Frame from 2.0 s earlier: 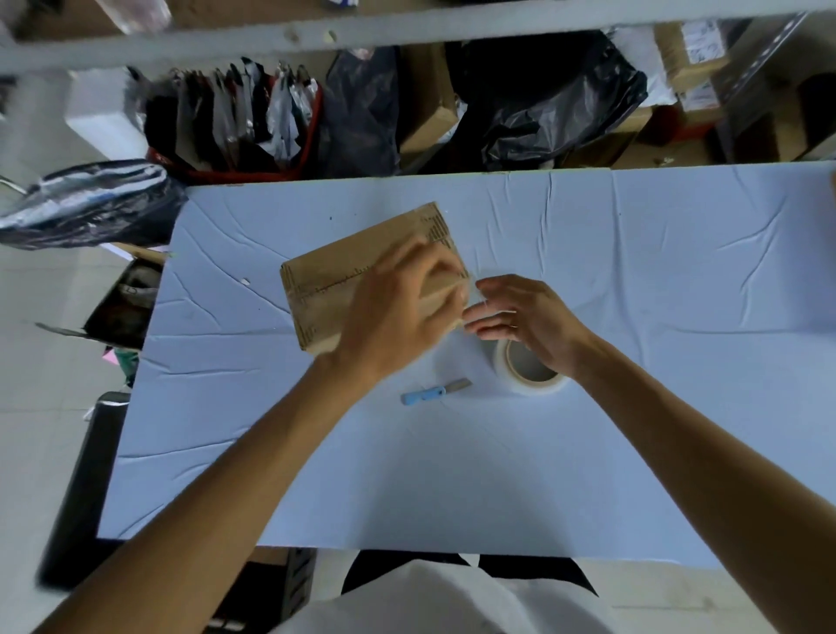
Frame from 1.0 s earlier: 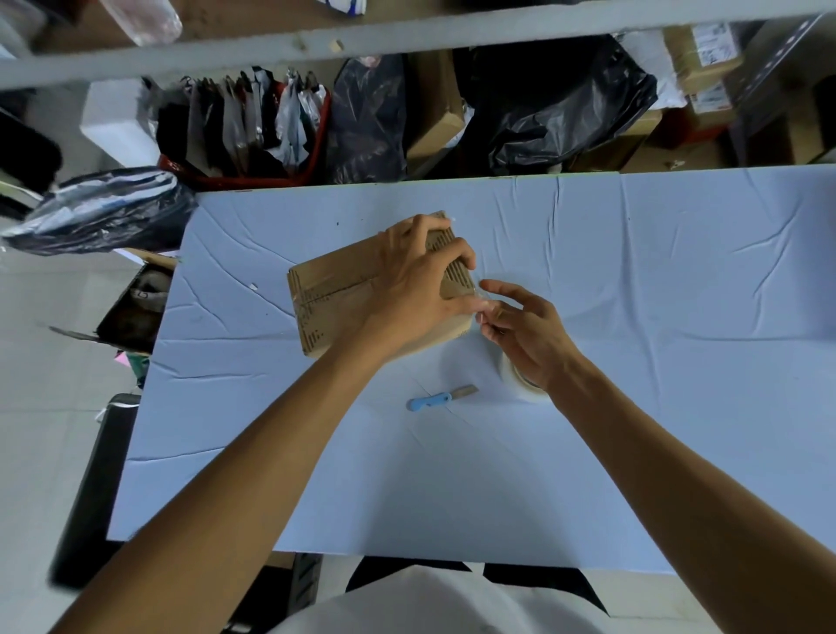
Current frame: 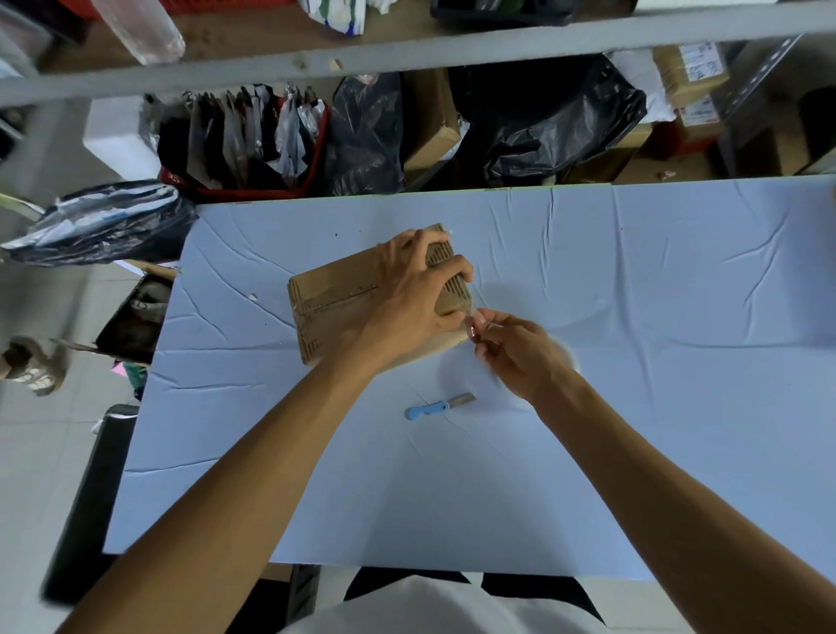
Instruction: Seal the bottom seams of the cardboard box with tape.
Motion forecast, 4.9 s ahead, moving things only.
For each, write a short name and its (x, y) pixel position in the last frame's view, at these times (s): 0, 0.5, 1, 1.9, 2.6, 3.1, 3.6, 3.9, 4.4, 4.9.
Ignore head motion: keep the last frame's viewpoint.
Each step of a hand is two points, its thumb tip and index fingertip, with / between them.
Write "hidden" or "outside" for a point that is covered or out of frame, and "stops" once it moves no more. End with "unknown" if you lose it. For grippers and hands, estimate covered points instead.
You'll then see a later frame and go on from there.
brown cardboard box: (378, 301) (378, 301) (377, 301) (378, 299) (374, 300) (382, 299) (396, 293) (413, 293) (400, 296) (372, 327)
left hand: (466, 313)/(465, 281) (467, 306)/(464, 282) (462, 317)/(463, 284) (456, 313)/(465, 273) (444, 325)/(452, 242) (411, 321)/(406, 219) (425, 278)/(370, 221) (363, 282)/(409, 219) (391, 335)/(404, 238) (412, 365)/(423, 249)
right hand: (472, 323)/(468, 320) (487, 306)/(500, 295) (508, 293)/(515, 286) (453, 304)/(457, 291) (445, 297)/(448, 302) (458, 273)/(455, 267) (395, 374)/(432, 260) (448, 370)/(452, 261) (465, 322)/(492, 265) (443, 348)/(448, 318)

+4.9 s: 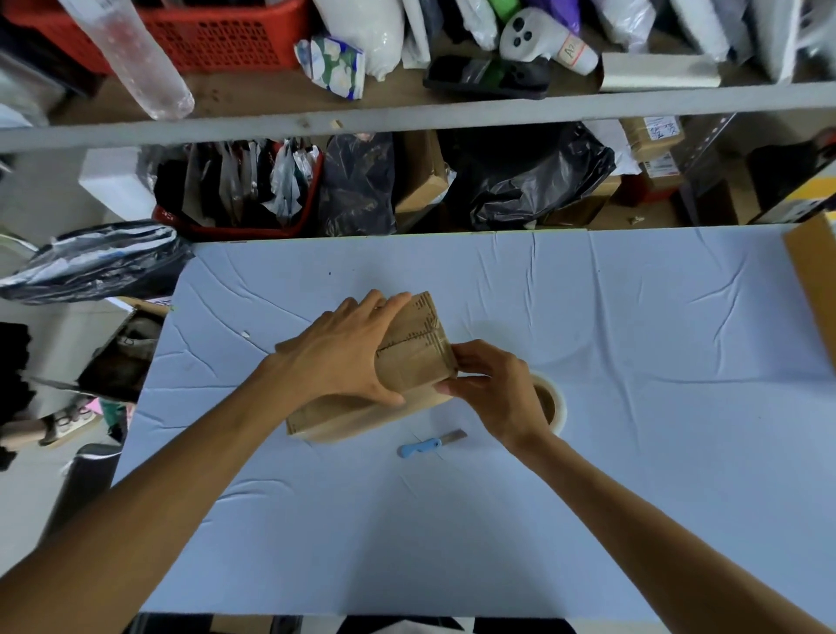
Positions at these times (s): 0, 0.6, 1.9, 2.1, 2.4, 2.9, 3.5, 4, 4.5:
roll of clear packing tape: (532, 407) (532, 407) (536, 254) (528, 264) (521, 292) (526, 332) (540, 394) (513, 437) (510, 453)
left hand: (409, 405)/(419, 294) (413, 405)/(420, 307) (470, 258)/(473, 210) (471, 261)/(475, 234) (461, 262)/(461, 267) (460, 262)/(442, 268) (437, 250)/(428, 254) (427, 274)/(420, 275) (422, 280)/(414, 278)
right hand: (438, 388)/(442, 358) (439, 387)/(441, 357) (538, 304)/(533, 280) (532, 313)/(527, 285) (524, 323)/(521, 294) (505, 308)/(527, 326) (483, 332)/(537, 349) (478, 375)/(524, 390) (467, 380)/(493, 398)

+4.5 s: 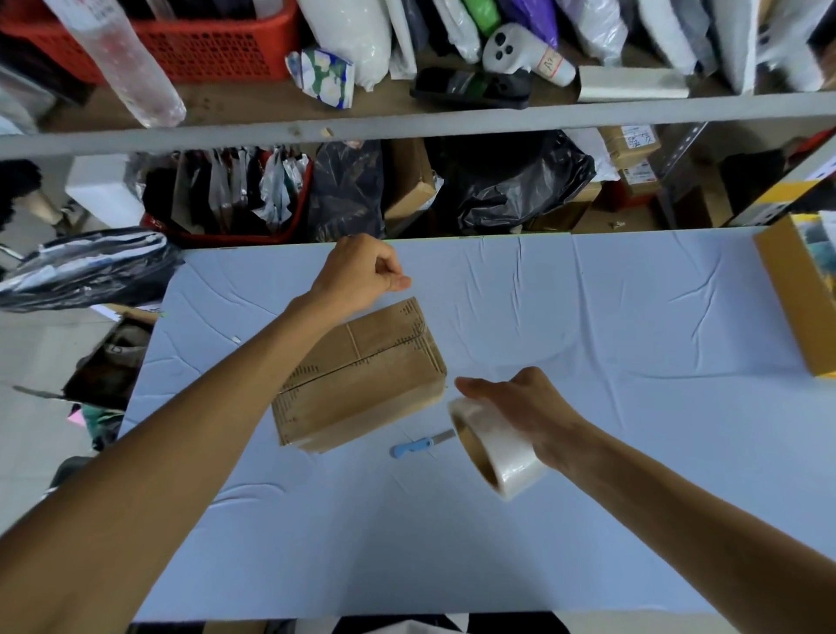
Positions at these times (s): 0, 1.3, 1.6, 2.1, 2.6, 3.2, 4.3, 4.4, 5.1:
brown cardboard box: (362, 375) (362, 375) (362, 375) (362, 375) (366, 376) (363, 377) (367, 344) (368, 344) (365, 352)
roll of clear packing tape: (499, 446) (487, 432) (488, 434) (489, 434) (492, 431) (495, 423) (476, 390) (476, 392) (494, 392)
left hand: (412, 281)/(404, 279) (415, 289)/(406, 278) (408, 275)/(405, 279) (425, 295)/(424, 296) (432, 302)/(429, 305) (433, 285)/(438, 276) (445, 330)/(451, 316) (450, 310)/(450, 318) (441, 354)/(451, 324)
right hand: (457, 377)/(482, 395) (450, 373)/(473, 395) (450, 375)/(475, 395) (449, 377)/(476, 398) (447, 375)/(487, 388) (447, 369)/(495, 385) (466, 373)/(475, 360) (463, 377)/(476, 362) (469, 355)/(492, 338)

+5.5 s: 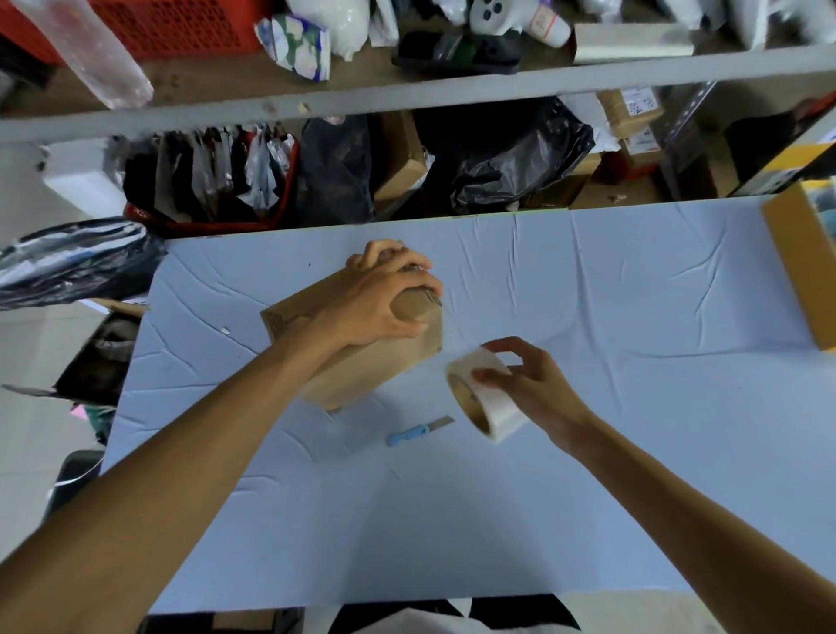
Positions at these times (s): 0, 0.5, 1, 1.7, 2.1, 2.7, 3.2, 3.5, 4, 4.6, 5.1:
roll of clear packing tape: (487, 393) (514, 403) (505, 423) (522, 438) (519, 438) (513, 435) (511, 437) (510, 434) (513, 436) (528, 452) (527, 454)
small blue utility knife: (418, 430) (418, 430) (418, 430) (418, 430) (423, 426) (410, 411) (430, 343) (432, 346) (437, 348) (440, 352) (440, 361)
left hand: (427, 327)/(442, 294) (430, 310)/(449, 298) (438, 301)/(443, 309) (446, 295)/(451, 278) (437, 420)/(431, 410) (425, 403)/(416, 409) (449, 336)/(439, 339) (449, 341)/(434, 346) (452, 343)/(432, 352) (456, 346)/(435, 357) (452, 361)/(436, 365)
right hand: (472, 372)/(478, 351) (479, 377)/(483, 354) (483, 402)/(481, 375) (490, 404)/(486, 402) (485, 399)/(483, 399) (477, 395)/(477, 395) (470, 396)/(469, 399) (467, 390)/(468, 394) (469, 389)/(468, 394) (486, 404)/(482, 409) (482, 404)/(477, 410)

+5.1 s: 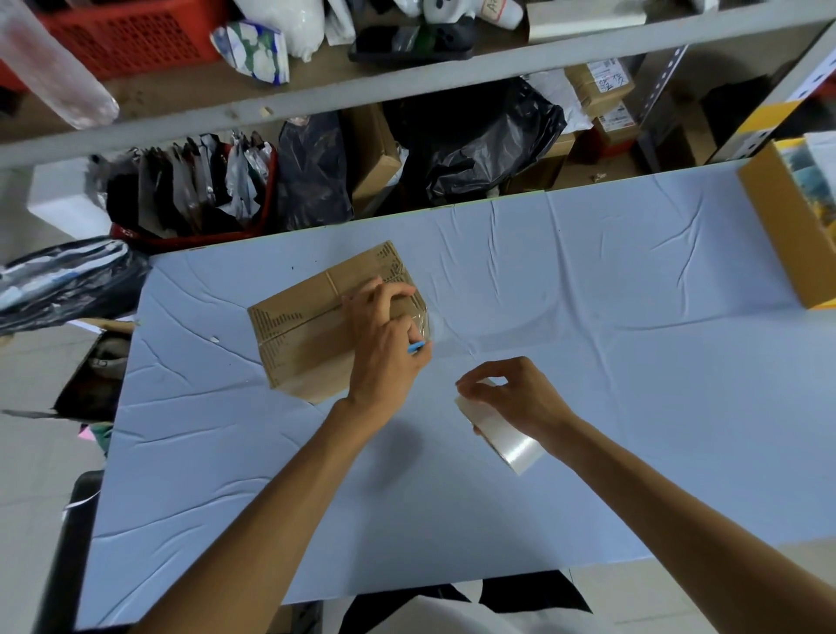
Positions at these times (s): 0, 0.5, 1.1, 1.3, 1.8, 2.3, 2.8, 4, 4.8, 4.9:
roll of clear packing tape: (502, 429) (545, 437) (536, 404) (528, 390) (514, 370) (514, 377) stops
small blue utility knife: (415, 346) (407, 340) (409, 348) (410, 349) (400, 364) (414, 414) (404, 428) stops
left hand: (431, 347)/(413, 352) (421, 339)/(402, 345) (422, 348)/(406, 351) (421, 348)/(405, 352) (425, 356)/(402, 362) (431, 411)/(408, 409) (425, 322)/(417, 318) (423, 328)/(415, 298) (418, 323)/(414, 285) (423, 321)/(411, 271)
right hand: (462, 387)/(457, 392) (503, 398)/(500, 405) (504, 376)/(518, 387) (493, 372)/(497, 366) (492, 405)/(487, 321) (487, 419)/(484, 332) (468, 310)/(456, 305) (434, 316)/(443, 293) (443, 346)/(420, 312) (440, 343)/(415, 312)

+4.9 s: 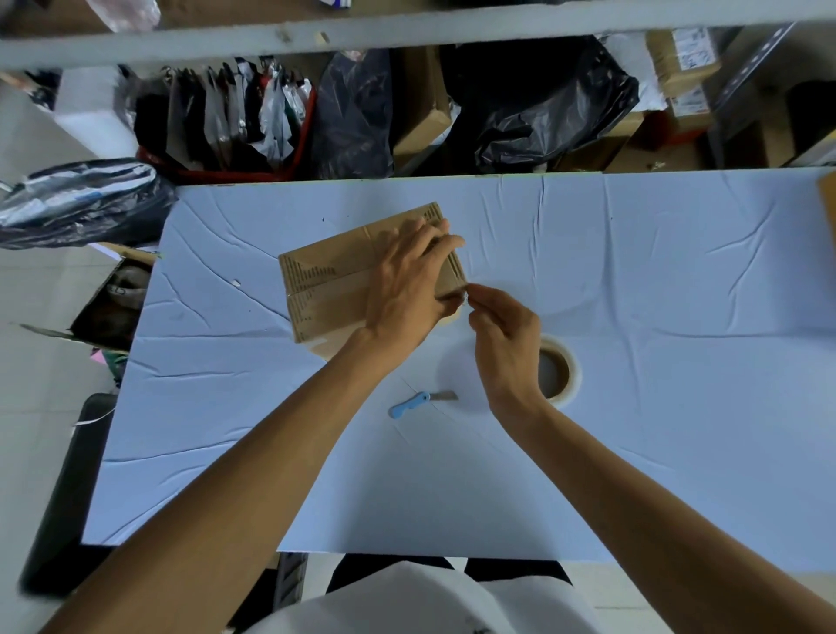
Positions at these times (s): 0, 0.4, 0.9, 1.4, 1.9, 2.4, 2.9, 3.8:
brown cardboard box: (372, 281) (373, 281) (373, 282) (394, 282) (438, 301) (426, 309) (421, 272) (428, 252)
left hand: (461, 296)/(457, 241) (465, 295)/(442, 221) (449, 298)/(434, 224) (315, 265)/(317, 268) (362, 284)/(358, 276) (352, 315)/(340, 300) (354, 299)/(341, 283) (362, 284)/(338, 244)
right hand: (478, 322)/(458, 286) (462, 292)/(453, 279) (450, 281)/(459, 286) (463, 285)/(482, 266) (511, 310)/(521, 272) (499, 315)/(512, 293) (501, 288)/(515, 279) (493, 278)/(511, 251)

